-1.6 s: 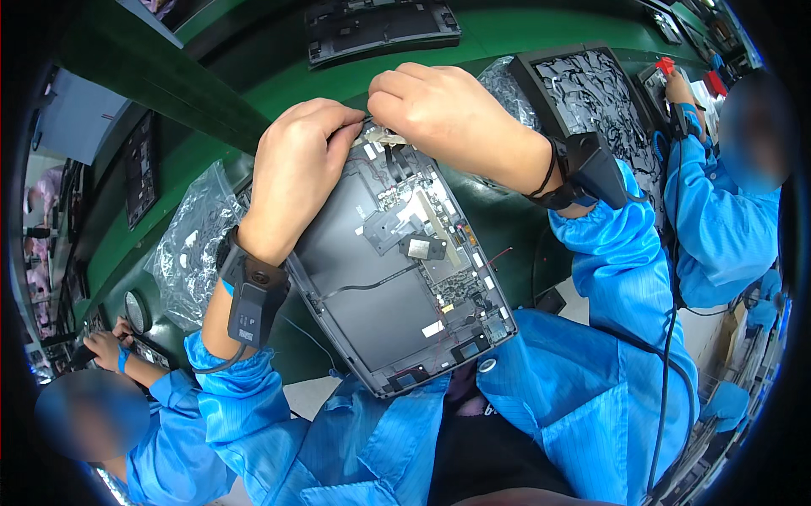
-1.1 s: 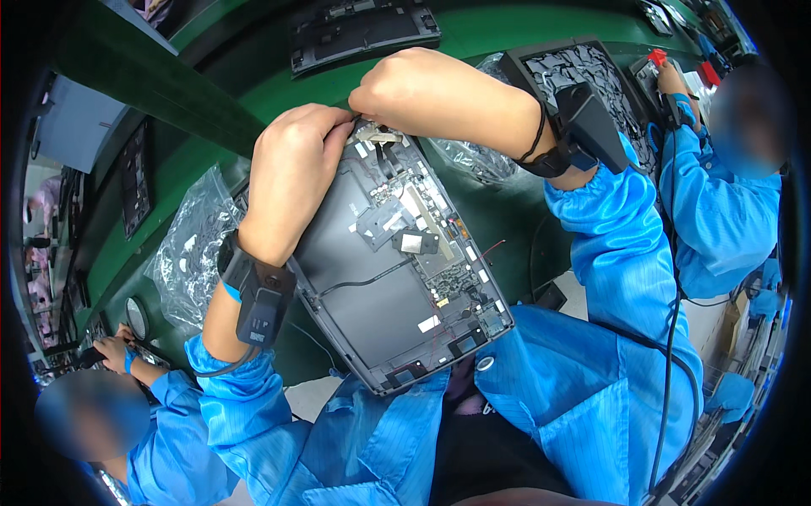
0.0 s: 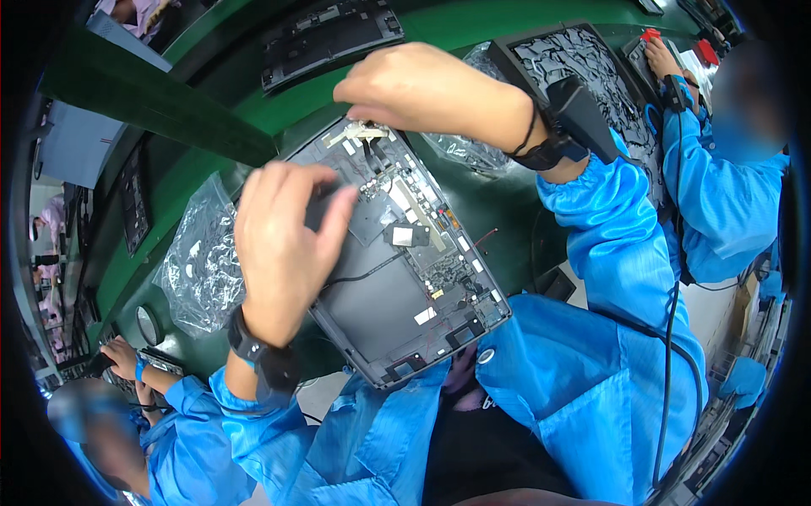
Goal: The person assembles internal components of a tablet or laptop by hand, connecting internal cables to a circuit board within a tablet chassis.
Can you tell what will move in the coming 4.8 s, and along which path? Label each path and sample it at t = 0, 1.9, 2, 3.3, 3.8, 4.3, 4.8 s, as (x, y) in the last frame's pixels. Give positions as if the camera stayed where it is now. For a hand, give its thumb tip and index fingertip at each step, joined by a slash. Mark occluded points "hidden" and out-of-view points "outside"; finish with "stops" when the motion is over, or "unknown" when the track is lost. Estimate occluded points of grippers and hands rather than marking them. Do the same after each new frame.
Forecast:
gray tablet chassis with circuit board: (387, 250) (387, 250) (387, 250) (387, 250) (345, 204) (386, 21) (364, 36)
gray tablet chassis with circuit board: (332, 42) (332, 42) (332, 42) (332, 42) (332, 42) (270, 83) (252, 71)
small gray cover plate: (370, 218) (360, 127) (361, 128) (346, 127) (366, 40) hidden hidden
left hand: (341, 193)/(325, 176) (331, 130)/(345, 107) (332, 131)/(345, 109) (310, 314)/(266, 274) (288, 289)/(260, 229) (219, 126)/(225, 124) (206, 88)/(216, 85)
right hand: (364, 113)/(365, 100) (406, 161)/(388, 138) (410, 164)/(385, 136) (440, 156)/(415, 125) (468, 164)/(448, 97) outside (399, 10)/(401, 0)

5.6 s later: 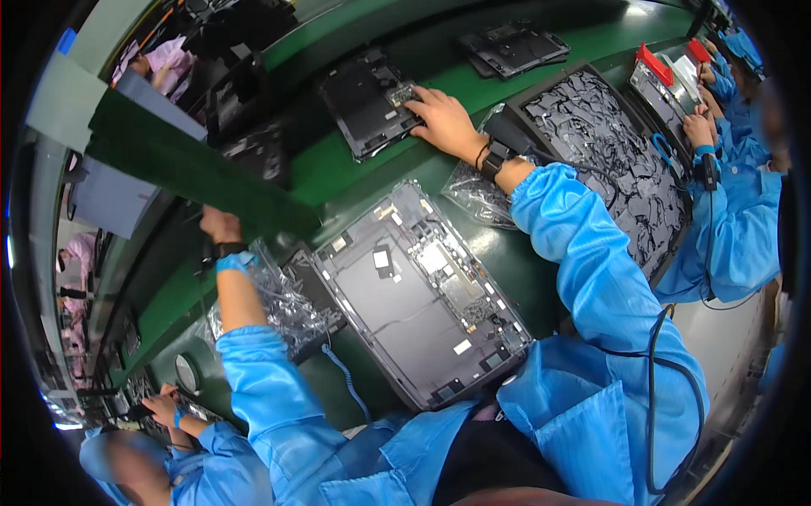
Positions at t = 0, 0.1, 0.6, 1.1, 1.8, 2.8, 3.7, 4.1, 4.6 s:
gray tablet chassis with circuit board: (370, 104) (377, 102) (284, 186) stops
gray tablet chassis with circuit board: (247, 162) (209, 215) (341, 350) (427, 297) stops
small gray cover plate: hidden hidden hidden (416, 204) (434, 285) (422, 274) stops
left hand: (205, 198)/(204, 194) (186, 228)/(191, 224) (247, 355)/(261, 337) (336, 315)/(323, 283) (299, 279)/(297, 273) (280, 281)/(277, 271) (405, 298)/(403, 286) (408, 300)/(407, 289) (399, 293)/(399, 277)
right hand: (416, 135)/(406, 106) (424, 129)/(413, 99) (448, 159)/(431, 149) (471, 197)/(464, 184) (487, 293)/(462, 275) (495, 213)/(498, 211) (421, 180)/(422, 175) (427, 179)/(420, 165) (422, 174)/(419, 166)

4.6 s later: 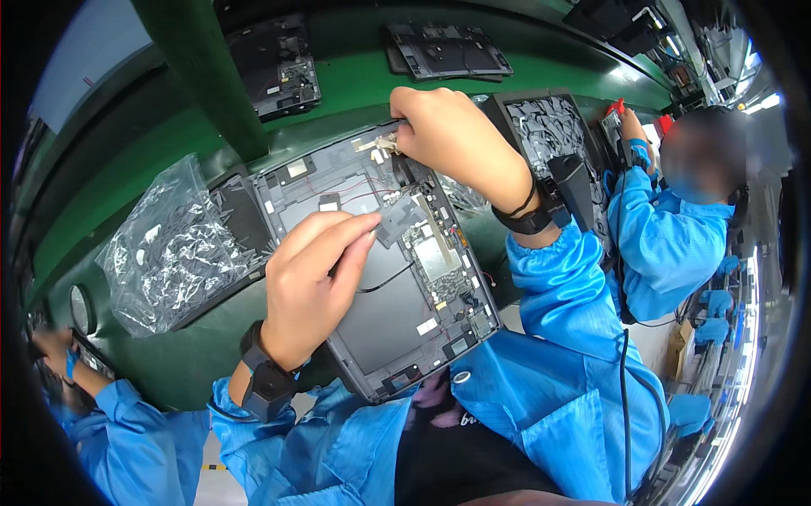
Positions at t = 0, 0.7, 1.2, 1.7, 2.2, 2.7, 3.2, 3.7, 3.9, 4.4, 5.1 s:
small gray strip: (378, 230) (345, 205) (379, 134) (373, 129) hidden hidden hidden hidden hidden hidden hidden
left hand: (363, 238)/(371, 217) (344, 208)/(338, 173) (380, 150)/(352, 120) (351, 134)/(353, 118) (358, 134)/(355, 125) (364, 135)/(357, 127) (360, 137)/(361, 129) (359, 140)/(359, 129) (358, 139)/(358, 130) (356, 130)/(358, 114) (379, 210)/(377, 191)
right hand: (407, 123)/(406, 115) (423, 107)/(417, 90) (400, 145)/(381, 131) (395, 132)/(394, 119) (389, 128)/(391, 121) (403, 119)/(395, 120) (388, 130)/(386, 125) (391, 132)/(391, 128) (391, 132)/(390, 129) (390, 122)/(388, 116) (426, 222)/(429, 197)

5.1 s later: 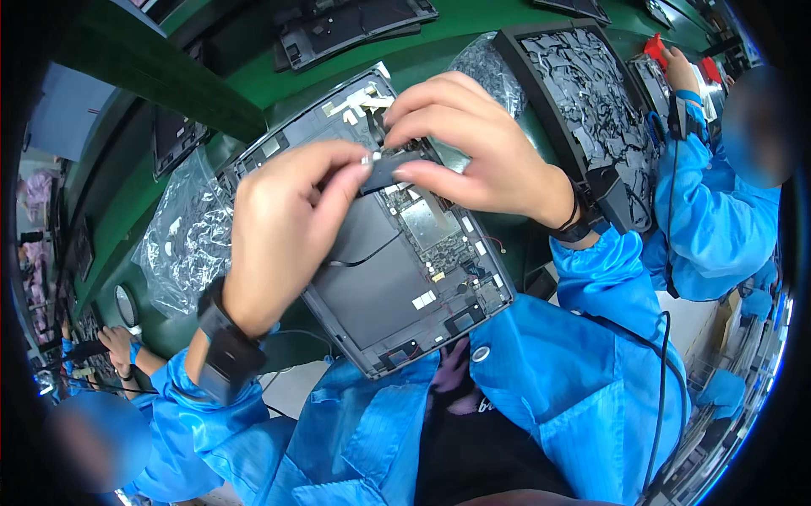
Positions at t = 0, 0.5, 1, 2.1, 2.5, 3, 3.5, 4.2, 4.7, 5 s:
gray tablet chassis with circuit board: (374, 230) (374, 230) (374, 230) (371, 226) (350, 199) outside (397, 12) (390, 13) stops
gray tablet chassis with circuit board: (355, 28) (355, 28) (355, 28) (355, 28) (355, 28) (355, 28) (284, 27) (131, 236) (381, 240) (391, 246)
small gray cover plate: (384, 171) (361, 113) (364, 106) (375, 99) (395, 34) hidden hidden hidden hidden hidden
left hand: (354, 173)/(351, 153) (324, 89)/(327, 72) (333, 99)/(341, 84) (309, 286)/(269, 236) (284, 265)/(249, 206) (223, 106)/(221, 107) (226, 95)/(222, 81) (81, 281)/(88, 264) (263, 161)/(276, 148) (324, 148)/(327, 131)
right hand: (412, 179)/(403, 150) (402, 130)/(388, 108) (400, 132)/(392, 107) (457, 226)/(443, 164) (482, 169)/(461, 111) outside outside (449, 57)/(438, 56) (475, 141)/(474, 135) (469, 144)/(472, 139)

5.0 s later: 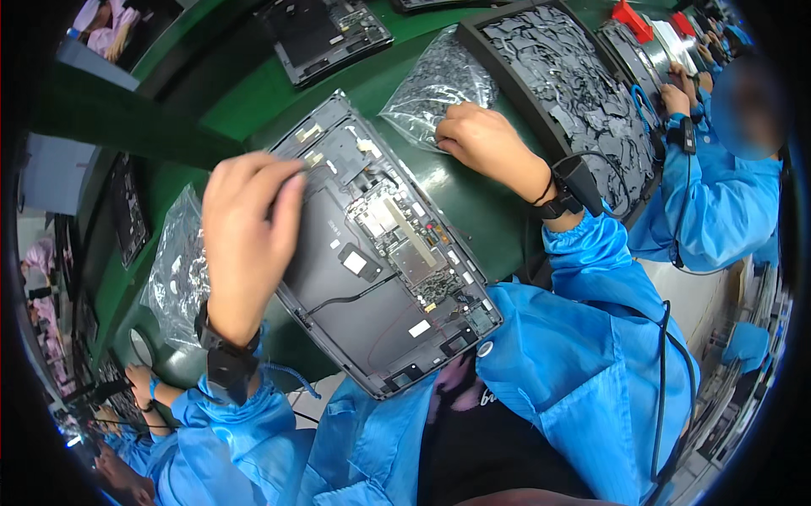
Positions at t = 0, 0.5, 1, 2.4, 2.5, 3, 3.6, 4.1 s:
small gray cover plate: (340, 154) (333, 166) hidden (343, 212) stops
small gray strip: hidden hidden hidden hidden hidden (276, 212) (291, 197) (344, 58)
left hand: (292, 183)/(291, 165) (347, 180)/(333, 134) (344, 235)/(328, 193) (262, 237)/(267, 224) (277, 236)/(282, 224) (268, 225)/(274, 194) (287, 213)/(252, 173) (292, 127)/(287, 89)
right hand: (445, 144)/(447, 138) (448, 149)/(449, 143) (453, 141)/(453, 136) (366, 127)/(351, 106) (365, 127)/(350, 107) (365, 129)/(356, 114) (301, 189)/(293, 178) (356, 55)/(341, 55)

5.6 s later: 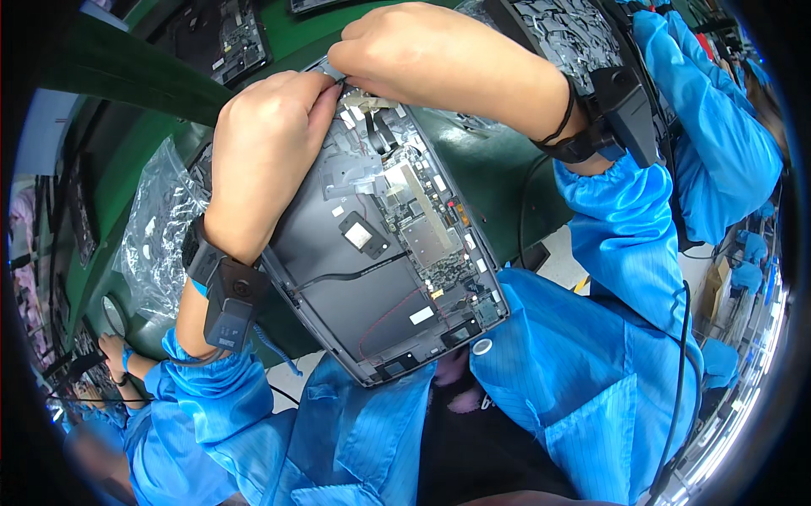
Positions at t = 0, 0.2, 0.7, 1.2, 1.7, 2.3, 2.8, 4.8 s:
gray tablet chassis with circuit board: (378, 240) (378, 240) (378, 240) (378, 240) (378, 240) (378, 240) (357, 243) outside
small gray cover plate: (348, 177) (348, 177) (354, 172) (363, 129) (361, 92) (354, 95) (354, 99) hidden
left hand: (331, 92)/(323, 91) (323, 93)/(317, 80) (340, 188)/(333, 147) (341, 79)/(349, 78) (326, 85)/(332, 65) (321, 85)/(330, 69) (328, 328)/(287, 280) (191, 82)/(242, 33)
right hand: (363, 75)/(355, 65) (357, 75)/(358, 62) (426, 115)/(412, 103) (423, 151)/(400, 137) (405, 122)/(393, 103) (391, 150)/(380, 119) (456, 246)/(443, 174) (557, 31)/outside

